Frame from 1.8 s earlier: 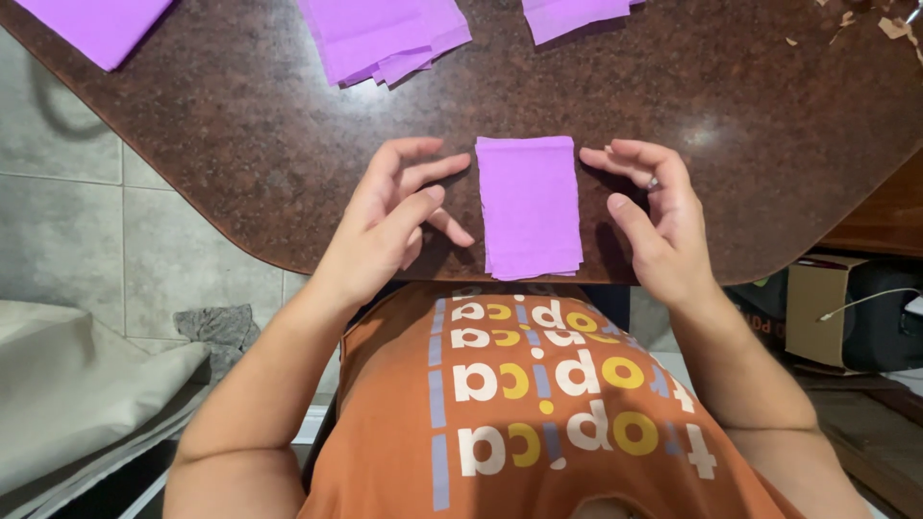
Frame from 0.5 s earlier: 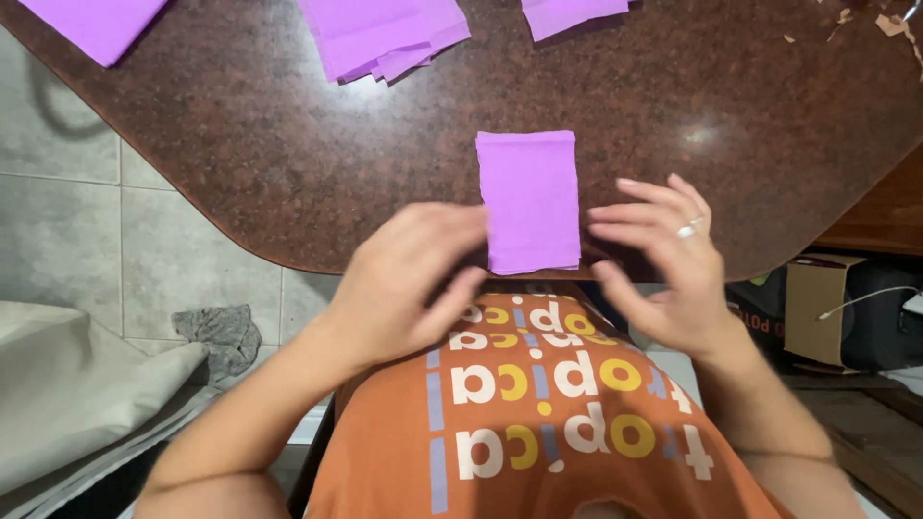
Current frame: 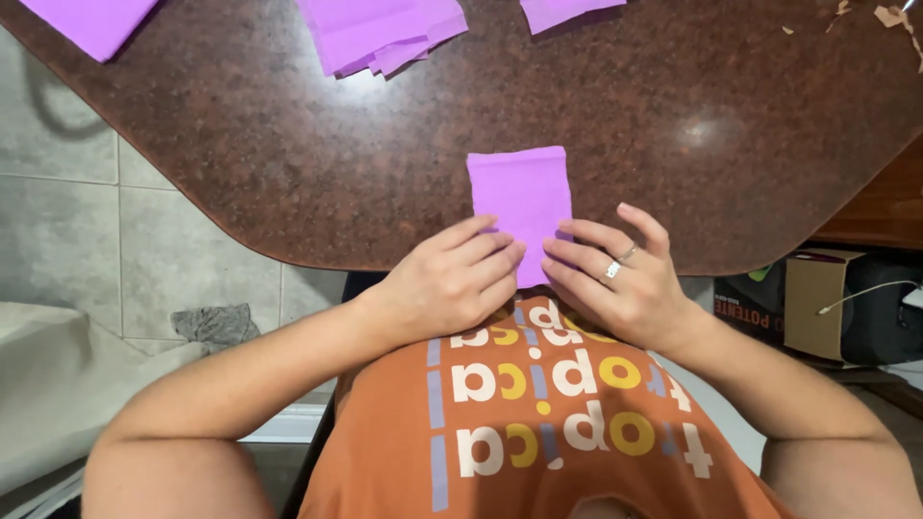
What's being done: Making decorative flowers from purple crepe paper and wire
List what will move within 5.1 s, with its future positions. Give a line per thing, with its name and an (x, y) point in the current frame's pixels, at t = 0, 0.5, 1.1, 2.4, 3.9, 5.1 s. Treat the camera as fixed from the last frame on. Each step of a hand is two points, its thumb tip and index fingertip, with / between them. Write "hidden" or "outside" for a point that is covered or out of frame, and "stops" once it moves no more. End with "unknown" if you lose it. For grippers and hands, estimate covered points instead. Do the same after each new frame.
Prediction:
pleated purple crepe paper: (522, 213) (531, 178) (534, 179) (529, 176) (531, 182) (530, 193)
left hand: (521, 279)/(519, 270) (522, 237)/(502, 237) (512, 229)/(486, 230) (496, 209)/(487, 207) (498, 197)/(490, 189) (494, 198)/(484, 196)
right hand: (549, 278)/(550, 271) (553, 234)/(562, 236) (550, 229)/(564, 233) (554, 206)/(565, 204) (563, 194)/(576, 188) (563, 188)/(570, 185)

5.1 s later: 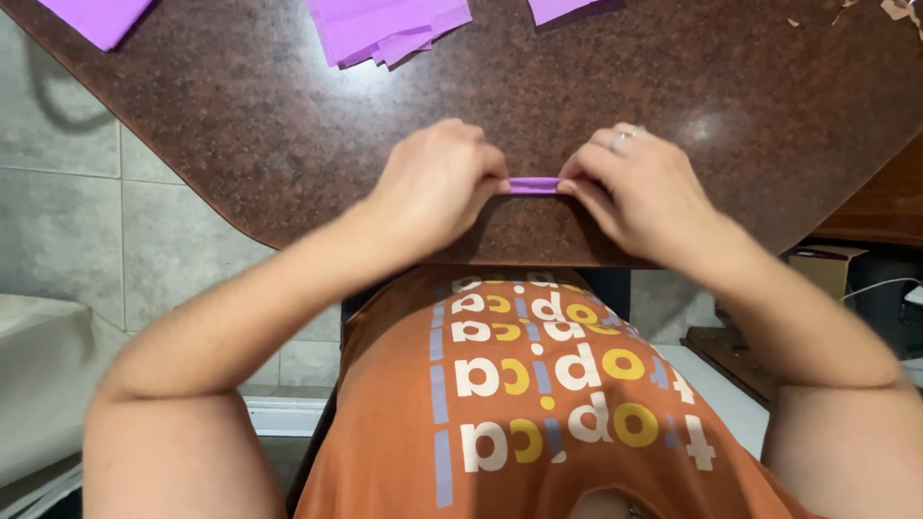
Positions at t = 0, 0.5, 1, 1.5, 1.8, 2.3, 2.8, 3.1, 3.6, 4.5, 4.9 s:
pleated purple crepe paper: (534, 186) (539, 147) (590, 53) outside outside outside (633, 11) (637, 5) (597, 43) (587, 73) (583, 85)
left hand: (498, 192)/(487, 189) (510, 147)/(493, 155) (586, 70)/(587, 71) (599, 18)/(602, 5) (593, 33)/(595, 18) (596, 60)/(568, 50) (594, 100)/(618, 71) (618, 88)/(636, 54) (580, 87)/(597, 54) (567, 126)/(564, 124) (561, 213)/(563, 119)
right hand: (567, 181)/(573, 178) (566, 144)/(575, 148) (589, 33)/(604, 29) (594, 18)/(604, 8) (594, 28)/(598, 19) (600, 10)/(605, 22) outside outside outside (587, 150)/(575, 101) (580, 161)/(571, 100)

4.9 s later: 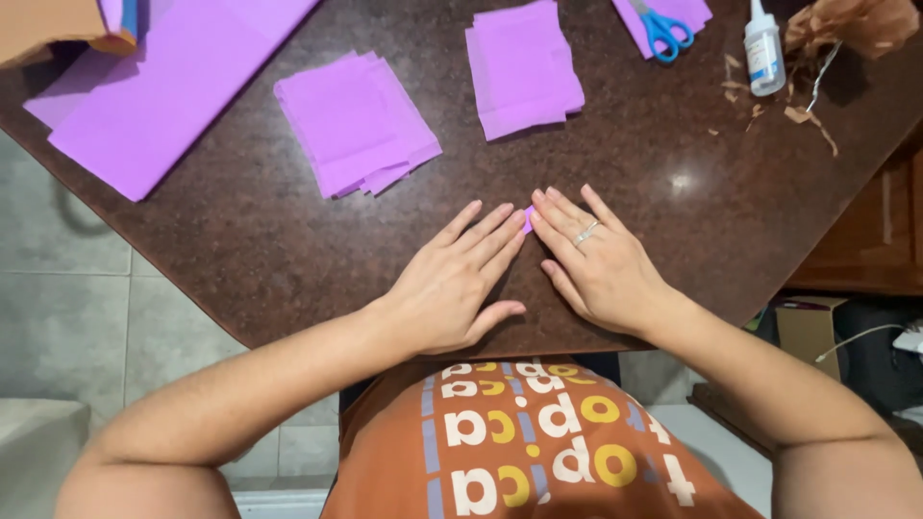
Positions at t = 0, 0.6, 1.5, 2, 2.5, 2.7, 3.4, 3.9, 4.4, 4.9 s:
pleated purple crepe paper: (528, 221) (526, 244) (525, 236) stops
left hand: (528, 312)/(523, 231) (558, 260)/(517, 238) outside (648, 31)/(660, 29) (627, 11)/(641, 1) outside outside outside outside/(602, 5) outside
right hand: (542, 263)/(528, 215) outside outside outside outside outside outside outside outside outside

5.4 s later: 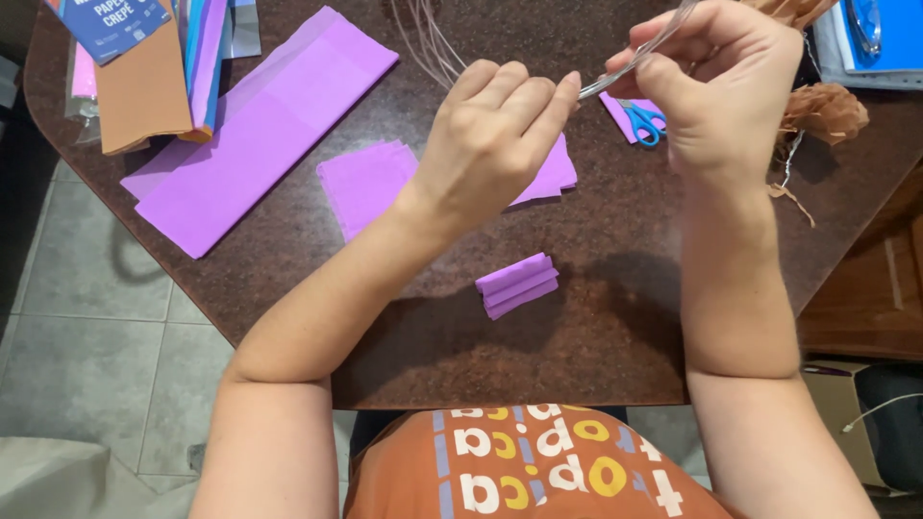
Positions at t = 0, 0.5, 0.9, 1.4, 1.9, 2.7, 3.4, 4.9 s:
coil of silver wire: (534, 22) (536, 23) (555, 22) (549, 29) (524, 29) (538, 27) (469, 36) (446, 99)
left hand: (563, 89)/(572, 77) (556, 102)/(548, 112) (564, 93)/(562, 108) (560, 103)/(550, 116) (562, 120)/(573, 105) (574, 89)/(563, 91) (566, 96)/(563, 90) (478, 37)/(482, 22)
right hand: (633, 52)/(637, 45) (627, 57)/(624, 34) (633, 53)/(635, 55) (662, 24)/(655, 20) (632, 55)/(639, 34) (591, 66)/(612, 54) (580, 74)/(596, 52) (523, 143)/(519, 123)

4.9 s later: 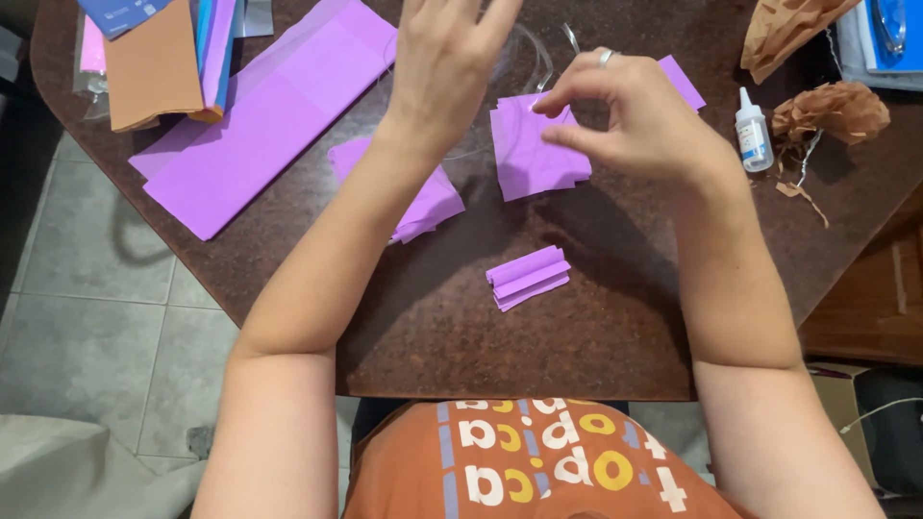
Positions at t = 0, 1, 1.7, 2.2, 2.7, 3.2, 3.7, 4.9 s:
coil of silver wire: (469, 87) (486, 52) (495, 61) (529, 67) (532, 72) (504, 68) (483, 134) (483, 134)
blue-handled scissors: hidden (656, 108) (673, 82) (570, 158) (562, 163) (649, 136) (648, 146) (648, 146)
short piece of silver wire: hidden hidden hidden hidden hidden hidden (585, 163) (570, 234)
left hand: (503, 24)/(508, 9) (484, 18)/(489, 33) (474, 28)/(452, 36) (526, 118)/(572, 84) (533, 150)/(578, 115) (484, 100)/(512, 60) (553, 222)/(565, 211) (524, 224)/(519, 212)
right hand: (542, 134)/(539, 114) (663, 131)/(676, 124) (673, 110)/(690, 102) (563, 193)/(582, 185) (561, 193)/(580, 201) (647, 164)/(670, 161) (625, 121)/(604, 115) (554, 231)/(533, 253)

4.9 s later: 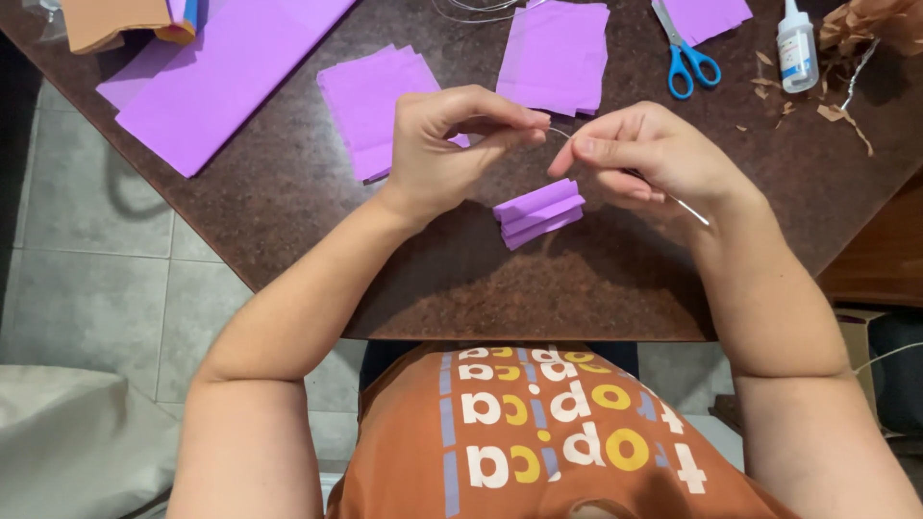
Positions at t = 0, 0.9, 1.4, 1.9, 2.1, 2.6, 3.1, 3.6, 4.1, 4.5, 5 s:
pleated purple crepe paper: (539, 213) (541, 211) (538, 203) (534, 196) (532, 193) (535, 186) (542, 182) (545, 173) (542, 176) (544, 182) (509, 94)
short piece of silver wire: (591, 148) (582, 117) stops
left hand: (540, 136)/(535, 121) (535, 201)/(517, 190) (539, 204)/(532, 187) (524, 196)/(524, 189) (518, 207)/(516, 195) (524, 192)/(518, 180) (533, 184)/(537, 180) (542, 180)/(550, 166) (550, 172)/(555, 161) (547, 188)/(553, 168) (511, 100)/(502, 91)
right hand: (574, 144)/(549, 173) (576, 183)/(578, 163) (545, 209)/(559, 200) (545, 196)/(548, 188) (542, 196)/(547, 189) (544, 179)/(545, 176) (546, 190)/(545, 168) (563, 168)/(559, 151) (559, 171)/(562, 161) (558, 171)/(563, 159) (583, 122)/(593, 113)

